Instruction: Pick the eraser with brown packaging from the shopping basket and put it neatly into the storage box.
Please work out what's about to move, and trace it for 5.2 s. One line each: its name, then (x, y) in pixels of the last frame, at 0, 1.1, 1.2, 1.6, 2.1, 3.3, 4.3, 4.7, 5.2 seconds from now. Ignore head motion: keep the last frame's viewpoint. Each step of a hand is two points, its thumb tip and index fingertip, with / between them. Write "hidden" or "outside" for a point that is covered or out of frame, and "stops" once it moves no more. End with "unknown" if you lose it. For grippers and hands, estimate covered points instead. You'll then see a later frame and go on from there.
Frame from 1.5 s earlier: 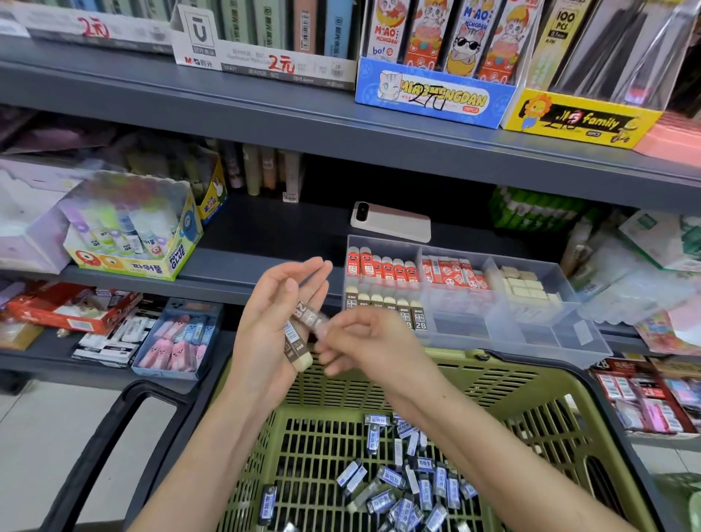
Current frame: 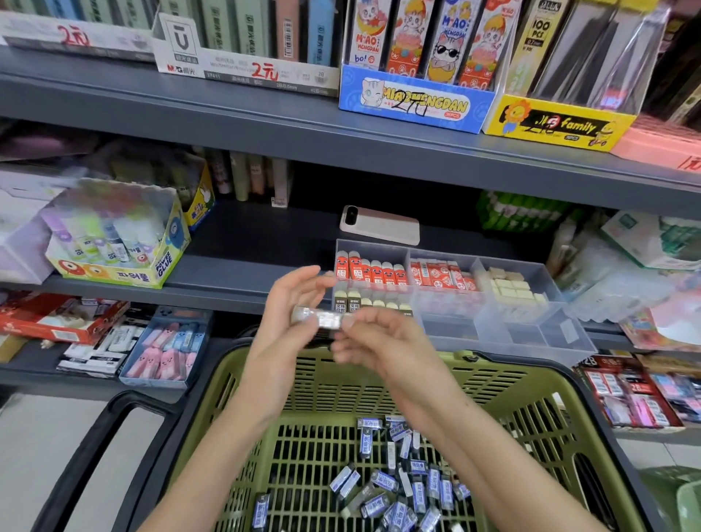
brown 2B eraser: (318, 318) (369, 309) stops
bunch of brown erasers: hidden hidden hidden hidden (348, 453) (339, 488) (376, 488) (347, 469) (362, 498)
left hand: (319, 319)/(326, 272) (341, 346)/(349, 328) (357, 375)/(369, 368) (358, 522)/(353, 500) (341, 465)/(345, 469) (377, 470)/(368, 473) (409, 479)/(397, 470) (379, 471)/(374, 456) (405, 500)/(394, 492)
right hand: (339, 323)/(336, 325) (443, 419)/(437, 419) (448, 463)/(446, 472) outside (369, 503)/(374, 488) outside (430, 488)/(419, 477) (451, 526)/outside (389, 476)/(382, 475)

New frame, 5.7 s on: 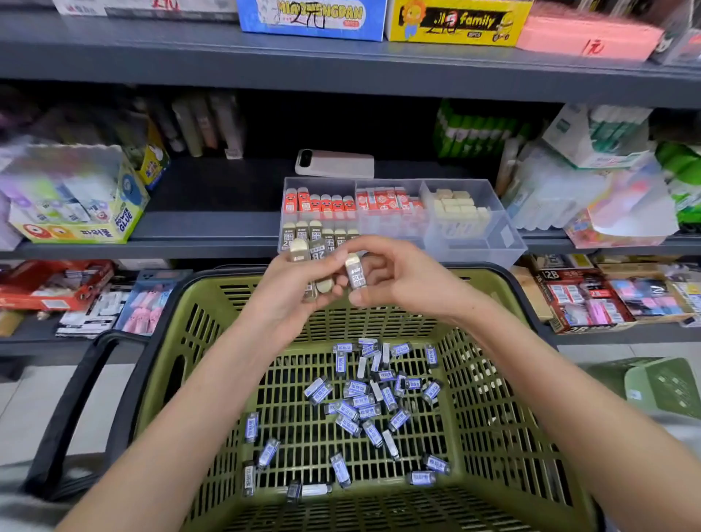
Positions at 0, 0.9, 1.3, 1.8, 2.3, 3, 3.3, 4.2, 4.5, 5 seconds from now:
bunch of brown erasers: (311, 270) (250, 241) (250, 231) (242, 237) (232, 246) (224, 240) (236, 240) (263, 247) (262, 247) (265, 236)
brown 2B eraser: (355, 272) (333, 236) (326, 234) stops
brown 2B eraser: hidden hidden (277, 220) (318, 257) (340, 231) stops
left hand: (350, 260)/(346, 252) (272, 227)/(268, 224) (283, 235)/(270, 218) (281, 236)/(273, 220) (258, 234)/(247, 225) (231, 214)/(237, 214) (246, 216)/(250, 216) (288, 227)/(295, 219) (278, 225)/(281, 220) (291, 215)/(300, 215)
right hand: (348, 301)/(333, 257) (335, 226)/(332, 225) (304, 206)/(305, 208) (314, 263)/(298, 245) (334, 235)/(341, 217) (342, 229)/(339, 209) (328, 208)/(333, 208) (343, 207)/(347, 206) (346, 210)/(349, 213) (312, 205)/(306, 208)

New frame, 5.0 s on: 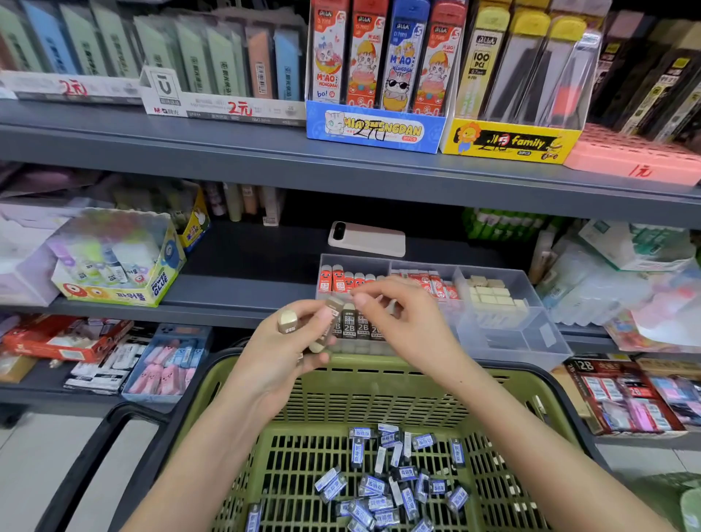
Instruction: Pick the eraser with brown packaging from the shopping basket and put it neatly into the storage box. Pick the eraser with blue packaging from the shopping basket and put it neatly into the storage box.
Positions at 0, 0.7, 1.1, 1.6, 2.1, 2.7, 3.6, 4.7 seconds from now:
brown 2B eraser: (333, 310) (335, 289) (324, 316) stops
brown 2B eraser: hidden (263, 329) (269, 334) (282, 321) (348, 291) (337, 313) stops
bunch of blue erasers: hidden hidden hidden hidden hidden hidden (334, 489) (380, 428)
left hand: (334, 310)/(341, 305) (267, 294)/(283, 313) (265, 313)/(284, 312) (279, 304)/(286, 295) (310, 299)/(311, 303) (312, 335)/(313, 319) (338, 506)/(347, 469) (365, 367)/(405, 405)
right hand: (354, 296)/(346, 297) (342, 313)/(335, 282) (330, 306)/(330, 314) (324, 299)/(327, 296) (346, 280)/(352, 281) (344, 294)/(343, 297) (392, 521)/(382, 465) (365, 440)/(349, 383)

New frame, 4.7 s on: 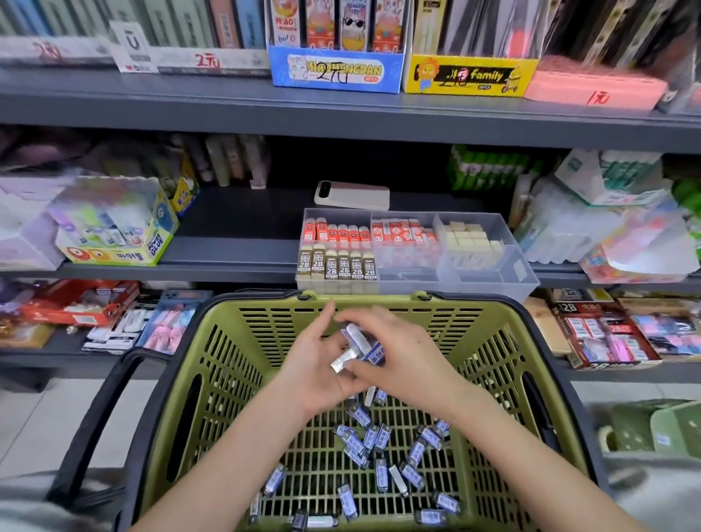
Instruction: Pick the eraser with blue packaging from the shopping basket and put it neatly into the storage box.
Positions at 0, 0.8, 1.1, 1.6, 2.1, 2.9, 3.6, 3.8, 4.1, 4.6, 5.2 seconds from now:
bunch of blue erasers: (357, 349) (349, 287) (317, 252) (314, 260) (344, 254) (325, 262) (335, 269) (350, 267) (363, 270) (327, 282) (335, 265)
blue-label eraser: hidden (426, 235) (395, 270) (387, 287) (406, 265) hidden hidden hidden hidden hidden hidden
blue-label eraser: hidden hidden hidden hidden hidden hidden (336, 257) (353, 251) (394, 226) (389, 274) (389, 275)
left hand: (344, 300)/(379, 330) (351, 248)/(381, 263) (312, 215)/(346, 227) (310, 227)/(340, 238) (340, 221)/(369, 237) (321, 229)/(346, 259) (334, 230)/(353, 261) (347, 224)/(377, 257) (365, 216)/(384, 267) (329, 240)/(350, 280) (354, 264)/(356, 244)
right hand: (344, 359)/(327, 312) (417, 235)/(417, 232) (388, 276)/(395, 272) (388, 282)/(379, 288) (374, 242)/(369, 243) (388, 277)/(385, 278) (381, 240)/(381, 254) (355, 256)/(350, 245) (397, 212)/(394, 210) (379, 264)/(394, 261) (372, 237)/(379, 259)

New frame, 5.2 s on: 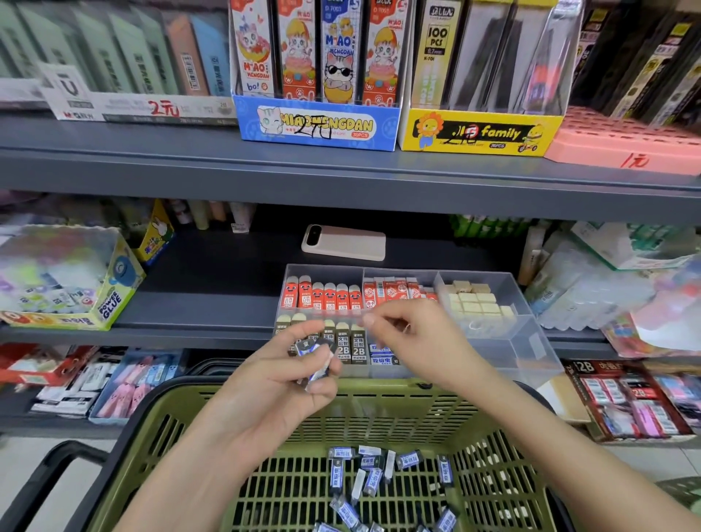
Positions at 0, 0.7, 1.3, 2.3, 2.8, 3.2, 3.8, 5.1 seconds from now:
blue-label eraser: hidden (412, 310) (388, 335) (382, 339) (383, 338) (382, 340) (399, 332) (380, 336)
blue-label eraser: hidden (302, 379) (281, 382) (285, 382) (288, 373) (294, 378) (288, 379) (331, 352)
left hand: (335, 363)/(340, 326) (315, 330)/(323, 349) (294, 338)/(302, 360) (294, 342)/(308, 361) (310, 345)/(316, 360) (318, 355)/(325, 367) (323, 365)/(315, 370) (334, 337)/(333, 326)
right hand: (361, 314)/(369, 337) (409, 300)/(399, 291) (410, 328)/(396, 336) (391, 336)/(391, 337) (393, 337)/(395, 339) (388, 338)/(394, 343) (405, 328)/(407, 330) (386, 321)/(372, 320)

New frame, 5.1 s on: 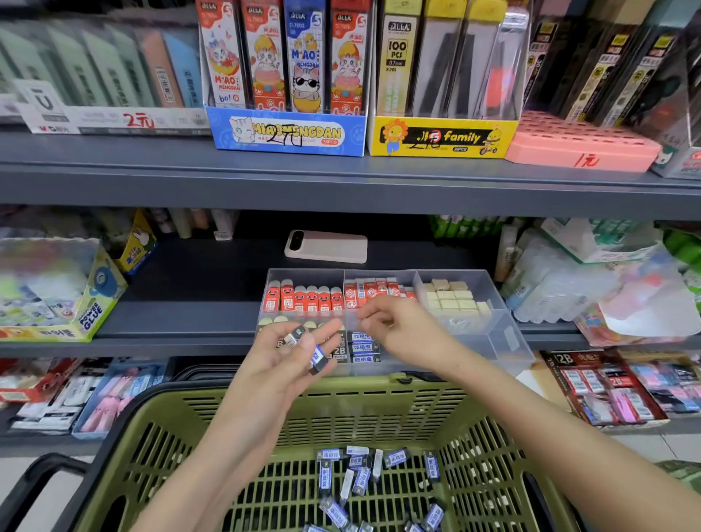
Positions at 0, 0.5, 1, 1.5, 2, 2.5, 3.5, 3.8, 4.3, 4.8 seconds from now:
blue-label eraser: (310, 351) (396, 311) (394, 350) (378, 329) (353, 335) (372, 360) hidden hidden hidden hidden
blue-label eraser: hidden hidden hidden hidden hidden hidden hidden (321, 485) (326, 473) (299, 466)
left hand: (311, 336)/(312, 327) (377, 355)/(362, 322) (340, 367)/(319, 362) (331, 355)/(309, 361) (298, 351)/(274, 363) (294, 358)/(274, 366) (285, 366)/(269, 364) (316, 478)/(316, 458) (344, 518)/(334, 487) (314, 470)/(305, 482)
right hand: (365, 320)/(353, 320) (396, 314)/(374, 294) (386, 347)/(402, 332) (373, 328)/(376, 324) (345, 338)/(359, 331) (361, 353)/(359, 357) (337, 352)/(347, 367) (367, 474)/(361, 456) (365, 497)/(357, 456) (358, 480)/(356, 452)

